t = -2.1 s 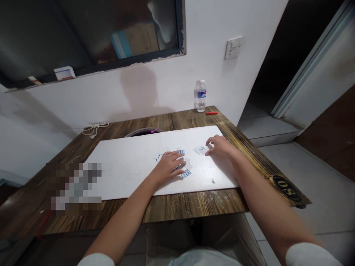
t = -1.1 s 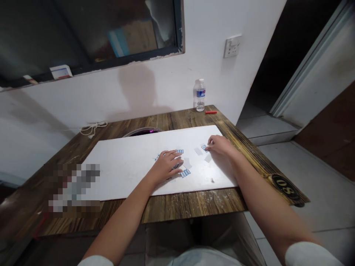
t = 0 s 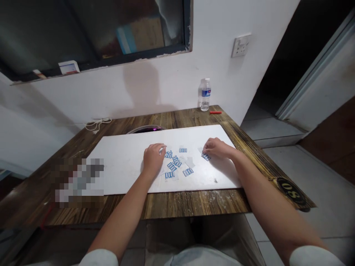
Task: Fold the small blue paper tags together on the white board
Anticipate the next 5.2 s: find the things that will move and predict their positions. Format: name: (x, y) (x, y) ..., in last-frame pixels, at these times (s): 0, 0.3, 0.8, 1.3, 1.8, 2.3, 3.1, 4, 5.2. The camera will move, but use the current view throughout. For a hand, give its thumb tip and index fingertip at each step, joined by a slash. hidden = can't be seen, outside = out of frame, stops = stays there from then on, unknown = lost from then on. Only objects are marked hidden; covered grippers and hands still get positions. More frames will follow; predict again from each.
small blue paper tag: (183, 150) (183, 150) (186, 148) (189, 145) stops
right hand: (205, 150)/(204, 152) (193, 151)/(190, 151) (187, 160)/(183, 151) (187, 155)/(186, 150) (187, 155)/(185, 151) (196, 140)/(194, 141) (193, 142)/(191, 141) (186, 166)/(183, 166) (207, 148)/(204, 143)

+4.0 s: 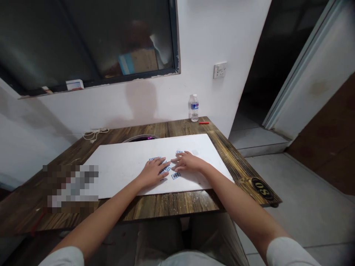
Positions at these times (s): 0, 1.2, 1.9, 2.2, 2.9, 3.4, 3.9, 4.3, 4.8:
small blue paper tag: (167, 169) (167, 169) (167, 169) (167, 169) (165, 169) (168, 168) (167, 160) (163, 156) (162, 155)
left hand: (167, 173)/(170, 163) (167, 156)/(170, 155) (163, 154)/(167, 154) (160, 153)/(164, 153) (162, 155)/(166, 156) (164, 155)/(167, 156) (169, 156)/(170, 159) (164, 153)/(164, 155) (163, 152)/(163, 154)
right hand: (176, 171)/(173, 172) (196, 155)/(193, 151) (194, 154)/(193, 151) (194, 153)/(194, 153) (169, 173)/(162, 170) (167, 167)/(170, 169) (169, 163)/(168, 163) (173, 177)/(168, 166) (173, 180)/(172, 176)

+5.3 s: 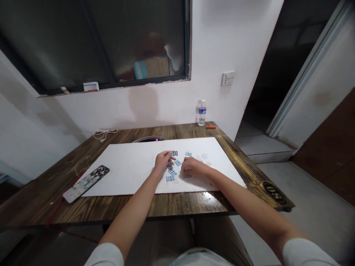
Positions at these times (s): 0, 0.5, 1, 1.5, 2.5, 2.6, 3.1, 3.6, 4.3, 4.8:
small blue paper tag: (187, 174) (184, 157) (183, 155) (183, 154) (182, 155) (182, 155) hidden hidden hidden hidden
small blue paper tag: (174, 153) (179, 157) (178, 155) (178, 154) hidden hidden (181, 156) (180, 156) (174, 152) (176, 153)
left hand: (174, 151)/(174, 153) (179, 154)/(180, 157) (180, 155)/(182, 157) (181, 156)/(180, 159) (183, 158)/(181, 162) (183, 158)/(181, 163) (182, 158)/(181, 156) (180, 156)/(178, 155) (175, 152)/(172, 151) (176, 153)/(174, 153)
right hand: (182, 175)/(184, 175) (185, 155)/(186, 154) (186, 152)/(188, 155) (185, 155)/(188, 156) (184, 155)/(183, 149) (184, 155)/(183, 150) (183, 156)/(186, 158) (183, 157)/(184, 155) (181, 167)/(180, 167) (182, 159)/(181, 159)

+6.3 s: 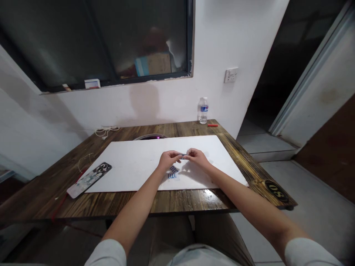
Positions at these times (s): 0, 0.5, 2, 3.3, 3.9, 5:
small blue paper tag: (190, 152) (190, 152) (181, 152) hidden hidden hidden
small blue paper tag: (183, 155) (177, 151) (177, 153) (184, 156) (177, 149) (178, 149)
left hand: (184, 156)/(182, 156) (177, 150)/(175, 150) (179, 152)/(176, 153) (185, 158)/(182, 157) (176, 150)/(174, 151) (177, 151)/(175, 151)
right hand: (183, 156)/(188, 156) (193, 153)/(191, 147) (186, 154)/(185, 154) (184, 156)/(189, 157) (177, 172)/(176, 172) (175, 177)/(176, 176)

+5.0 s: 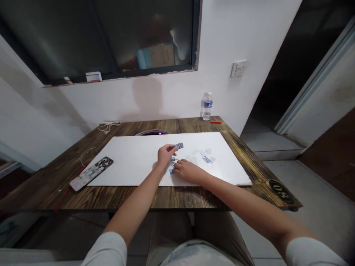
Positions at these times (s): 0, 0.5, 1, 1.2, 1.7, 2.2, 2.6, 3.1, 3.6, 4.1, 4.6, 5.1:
small blue paper tag: (172, 171) (176, 162) (180, 153) (181, 149) (184, 148) (181, 148) hidden hidden hidden hidden hidden hidden
small blue paper tag: (175, 166) (175, 166) (175, 166) (175, 166) (175, 166) (175, 166) (178, 165) (182, 163) (183, 160) (183, 148) (184, 149) hidden
right hand: (176, 173)/(177, 173) (175, 170)/(177, 171) (183, 157)/(182, 159) (186, 153)/(186, 155) (189, 151)/(187, 154) (187, 152)/(184, 151) (180, 167)/(172, 168) (183, 165)/(182, 165) (185, 161)/(184, 162) (190, 150)/(185, 151) (188, 152)/(185, 153) (190, 151)/(186, 150)

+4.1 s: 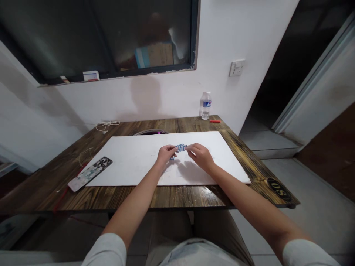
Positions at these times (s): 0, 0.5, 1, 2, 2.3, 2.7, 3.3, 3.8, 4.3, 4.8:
small blue paper tag: hidden hidden hidden hidden hidden hidden (204, 156) (203, 155) (186, 148) (186, 150)
small blue paper tag: (178, 149) (180, 149) (182, 149) (183, 155) (183, 155) (182, 149) (178, 145) (179, 146) (181, 149) hidden
left hand: (180, 147)/(177, 149) (181, 149)/(179, 150) (181, 150)/(179, 151) (179, 156)/(181, 156) (181, 156)/(182, 156) (180, 150)/(179, 149) (178, 147)/(174, 146) (178, 148)/(175, 147) (182, 150)/(179, 150) (184, 153)/(181, 152)
right hand: (189, 150)/(184, 150) (187, 152)/(184, 153) (189, 150)/(185, 149) (188, 155)/(185, 157) (188, 155)/(186, 156) (190, 148)/(190, 147) (206, 161)/(202, 154) (201, 154)/(203, 153) (187, 147)/(191, 150) (187, 151)/(192, 151)

